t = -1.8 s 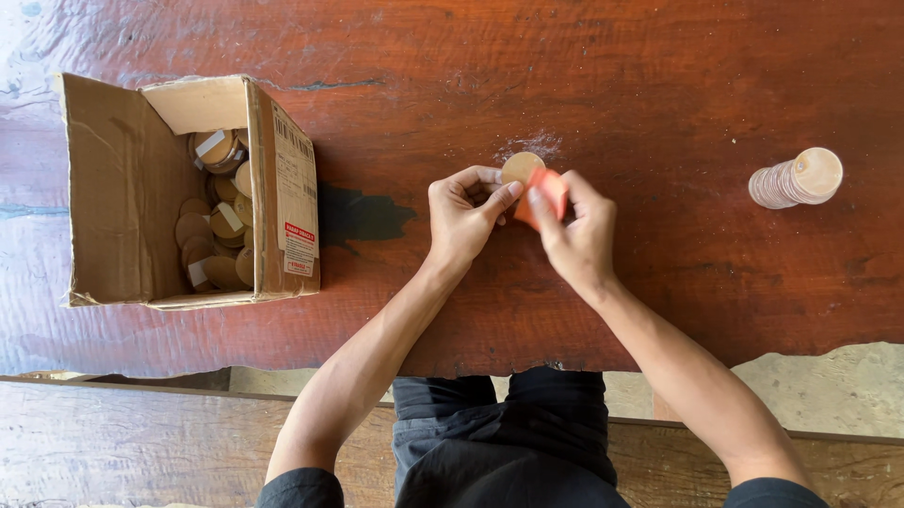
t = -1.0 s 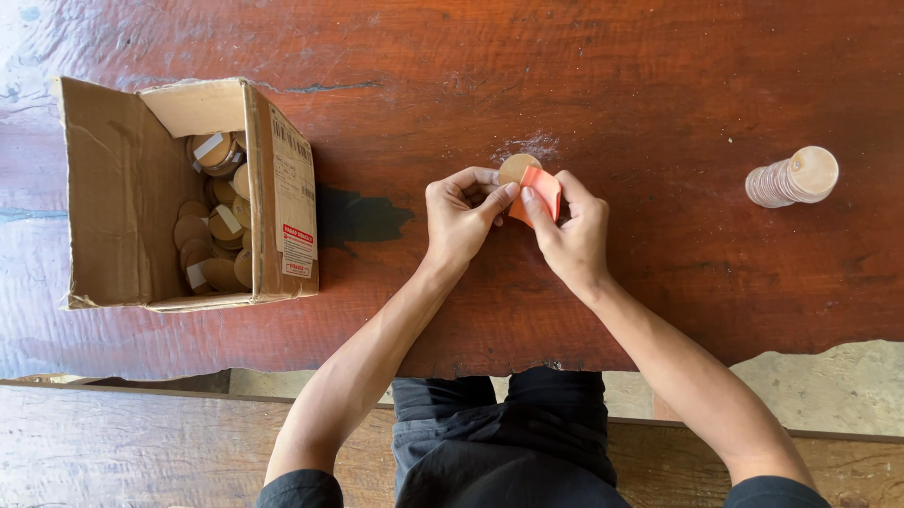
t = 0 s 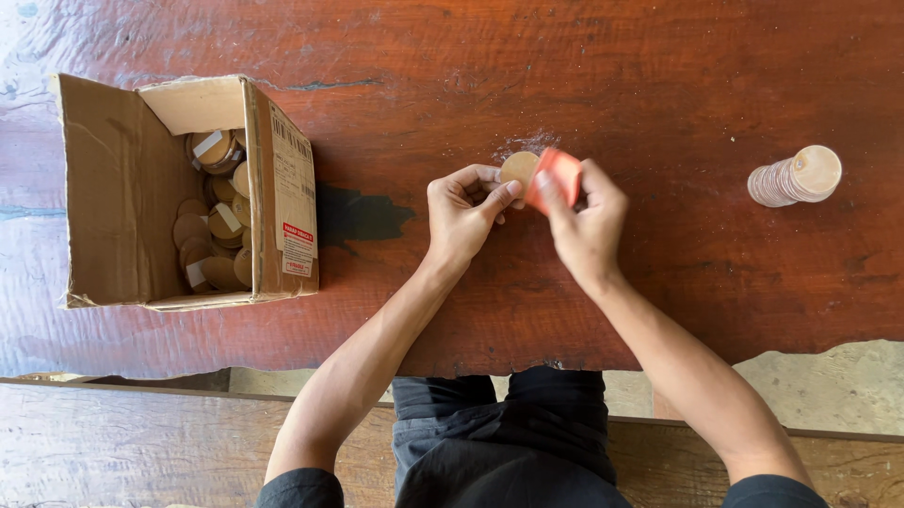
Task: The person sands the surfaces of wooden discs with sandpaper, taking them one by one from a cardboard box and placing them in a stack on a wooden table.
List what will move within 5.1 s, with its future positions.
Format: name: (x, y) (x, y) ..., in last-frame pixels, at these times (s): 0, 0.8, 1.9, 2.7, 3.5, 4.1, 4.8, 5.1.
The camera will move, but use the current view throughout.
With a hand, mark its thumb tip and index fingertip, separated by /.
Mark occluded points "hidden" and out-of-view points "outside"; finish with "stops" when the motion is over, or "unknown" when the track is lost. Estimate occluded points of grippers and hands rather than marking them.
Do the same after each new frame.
right hand: (545, 174)/(557, 194) (535, 178)/(558, 198) (531, 180)/(552, 199) (529, 179)/(552, 194) (533, 179)/(554, 195) (553, 167)/(572, 181) (529, 181)/(552, 196) (549, 169)/(568, 185)

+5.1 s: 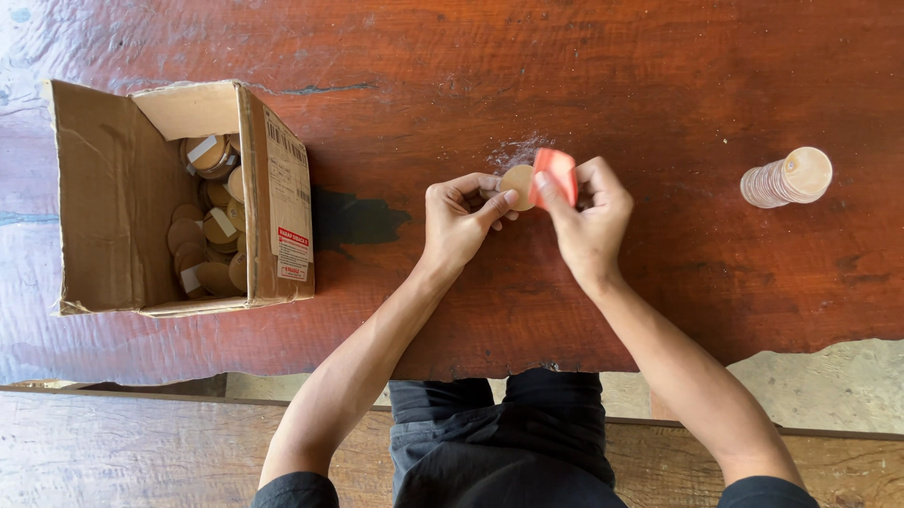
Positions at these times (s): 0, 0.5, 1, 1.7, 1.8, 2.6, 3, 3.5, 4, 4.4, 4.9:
folded orange sandpaper: (555, 176) (537, 187) (541, 184) (545, 181) (541, 183) (549, 179) (553, 175) (561, 169) (544, 176) (555, 170) (538, 181)
right hand: (542, 174)/(562, 190) (524, 183)/(546, 196) (528, 180)/(551, 191) (532, 179)/(552, 190) (526, 180)/(549, 191) (535, 178)/(558, 193) (539, 175)/(561, 189) (547, 167)/(568, 183) (530, 176)/(553, 187) (539, 171)/(560, 185) (522, 181)/(543, 189)

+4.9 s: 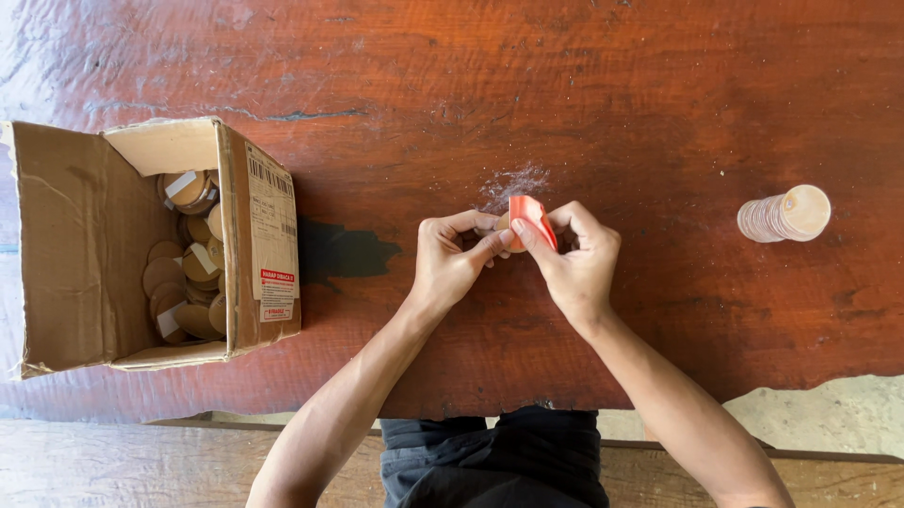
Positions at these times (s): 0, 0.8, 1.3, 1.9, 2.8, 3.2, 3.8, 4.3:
folded orange sandpaper: (531, 222) (528, 222) (531, 217) (547, 207) (526, 217) (528, 215) (528, 213) (541, 209)
right hand: (514, 222)/(536, 230) (514, 216)/(532, 228) (520, 214)/(541, 228) (538, 204)/(553, 218) (515, 220)/(533, 224) (518, 215)/(534, 219) (519, 214)/(538, 214) (533, 207)/(549, 208)

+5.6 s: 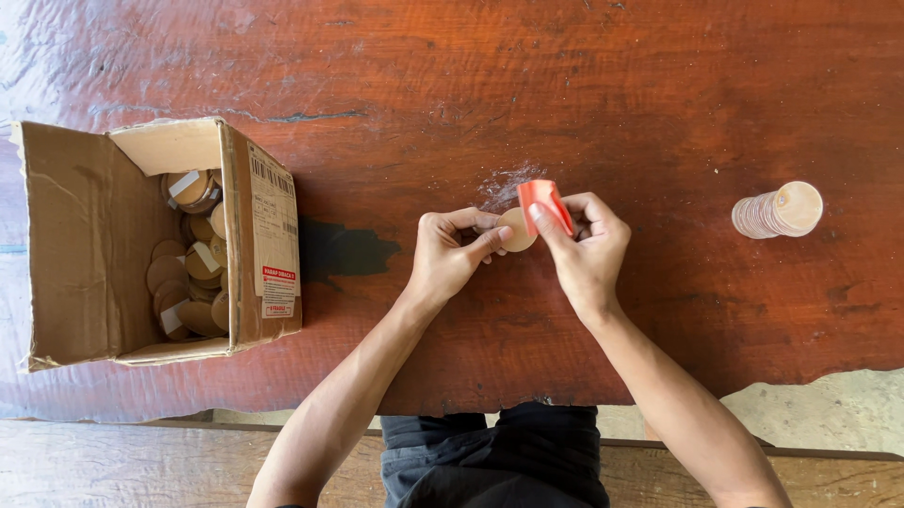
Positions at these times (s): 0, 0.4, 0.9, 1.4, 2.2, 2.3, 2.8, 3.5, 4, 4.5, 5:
folded orange sandpaper: (545, 206) (547, 207) (564, 199) (543, 207) (538, 211) (538, 211) (536, 213) (541, 213) (540, 212) (561, 207) (547, 227)
round wooden disc: (517, 229) (516, 228) (511, 219) (773, 233) (801, 210) stops
round wooden disc: hidden hidden hidden hidden hidden hidden hidden (210, 261) (150, 234) (507, 249) (506, 229)
left hand: (509, 230)/(509, 227) (508, 229)/(507, 224) (502, 219)/(502, 217) (726, 255)/(738, 246) (779, 220)/(745, 215) (727, 217)/(726, 216) (185, 209)/(194, 226) (205, 260)/(209, 250) (128, 248)/(123, 241) (492, 253)/(496, 253) (496, 236)/(495, 236)
right hand: (534, 205)/(546, 211) (537, 206)/(550, 213) (556, 196)/(564, 209) (540, 206)/(553, 226) (536, 210)/(551, 229) (535, 211)/(550, 228) (533, 212)/(550, 234) (536, 213)/(553, 232) (536, 211)/(554, 234) (553, 204)/(559, 202) (541, 225)/(553, 221)

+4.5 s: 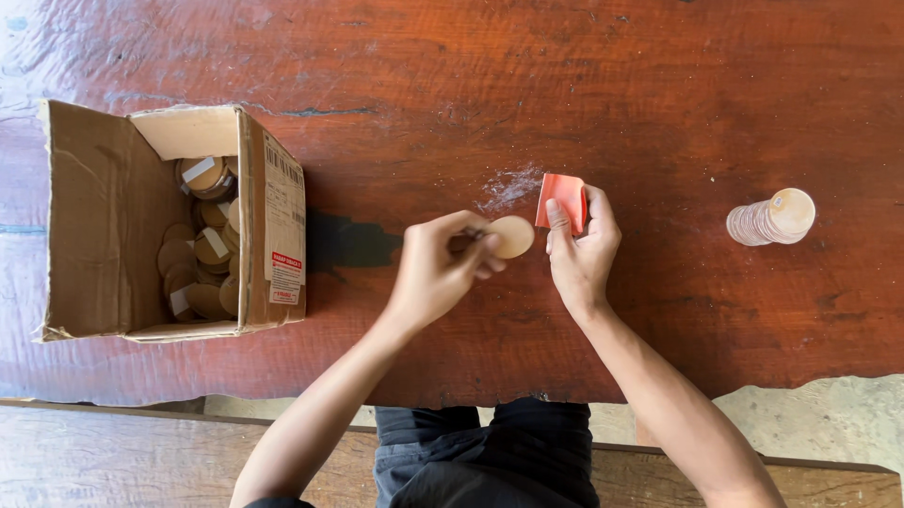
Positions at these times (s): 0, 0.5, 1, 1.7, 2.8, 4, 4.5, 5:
folded orange sandpaper: (562, 202) (549, 219) (536, 227) (533, 226) (547, 221) (544, 218) (534, 224) (516, 236)
round wooden disc: (510, 237) (509, 220) (512, 222) (511, 222) (503, 217) stops
left hand: (496, 240)/(499, 241) (500, 226)/(498, 227) (503, 226)/(498, 226) (502, 226)/(497, 226) (495, 223)/(490, 225) stops
right hand: (555, 199)/(560, 197) (543, 216)/(555, 213) (527, 226)/(532, 226) (519, 231)/(527, 227) (539, 219)/(545, 236) (534, 219)/(545, 235) (524, 226)/(536, 238) (502, 235)/(511, 252)

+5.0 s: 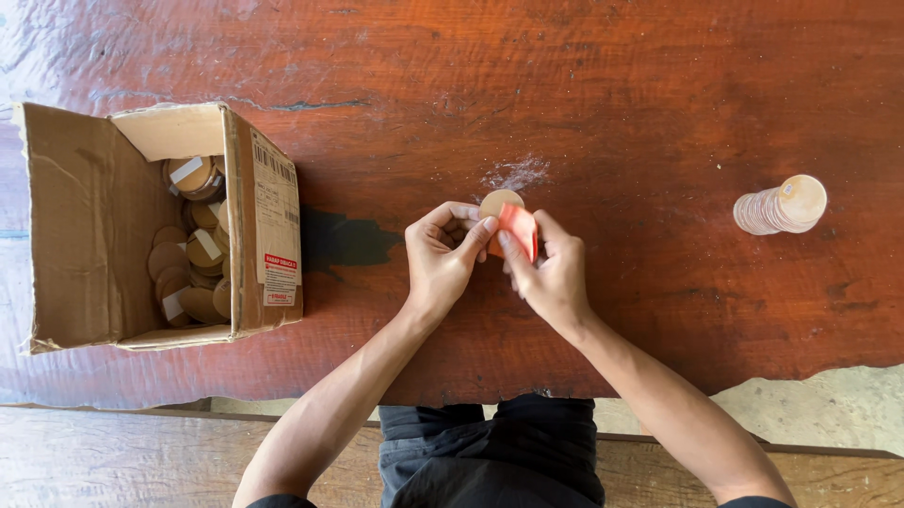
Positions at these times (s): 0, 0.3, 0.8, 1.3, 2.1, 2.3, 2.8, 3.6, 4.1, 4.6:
folded orange sandpaper: (516, 233) (543, 217) (529, 219) (518, 227) (528, 216) (531, 214) (547, 203) (530, 214) (548, 202) (542, 203)
right hand: (501, 232)/(511, 249) (529, 213)/(532, 232) (517, 219)/(524, 231) (503, 227)/(513, 238) (517, 219)/(531, 228) (518, 217)/(532, 228) (534, 206)/(548, 217) (519, 216)/(533, 227) (535, 204)/(546, 219) (529, 207)/(545, 219)

